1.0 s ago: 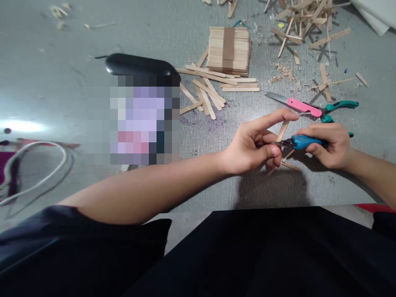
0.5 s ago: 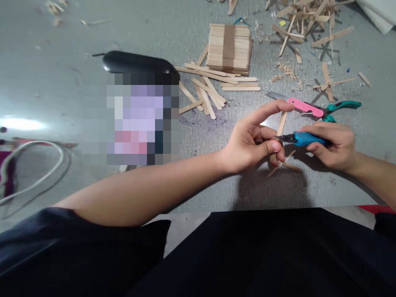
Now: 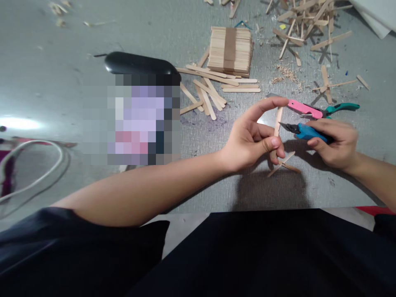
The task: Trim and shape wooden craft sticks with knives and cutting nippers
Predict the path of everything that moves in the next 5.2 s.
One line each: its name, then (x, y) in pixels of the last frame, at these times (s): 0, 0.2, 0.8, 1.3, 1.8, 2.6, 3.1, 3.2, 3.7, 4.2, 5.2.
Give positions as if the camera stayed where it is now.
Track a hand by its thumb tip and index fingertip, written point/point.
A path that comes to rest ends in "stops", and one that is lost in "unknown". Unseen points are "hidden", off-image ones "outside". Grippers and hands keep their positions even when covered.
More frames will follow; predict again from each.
wooden craft stick: (277, 130) (277, 128) (276, 126) (276, 125) (277, 125) (279, 128) (278, 130) (278, 129) (277, 127) (275, 124) (276, 119)
left hand: (284, 141)/(292, 98) (283, 143)/(289, 98) (281, 142)/(287, 97) (280, 141)/(287, 96) (280, 139)/(289, 98) (285, 141)/(296, 102) (288, 141)/(293, 98) (288, 142)/(293, 99) (286, 141)/(293, 98) (281, 137)/(287, 94) (278, 130)/(286, 95)
right hand: (303, 145)/(298, 134) (301, 147)/(295, 139) (301, 146)/(296, 139) (301, 146)/(296, 140) (301, 146)/(296, 141) (299, 147)/(297, 138) (302, 140)/(303, 126) (302, 141)/(302, 128) (301, 142)/(300, 134) (300, 145)/(298, 139) (300, 144)/(301, 137)

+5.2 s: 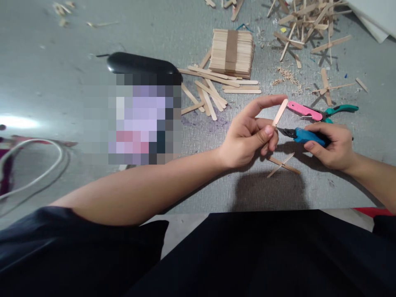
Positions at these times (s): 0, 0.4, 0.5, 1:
left hand: (278, 130)/(286, 96) (280, 132)/(288, 101) (280, 133)/(289, 101) (282, 134)/(291, 106)

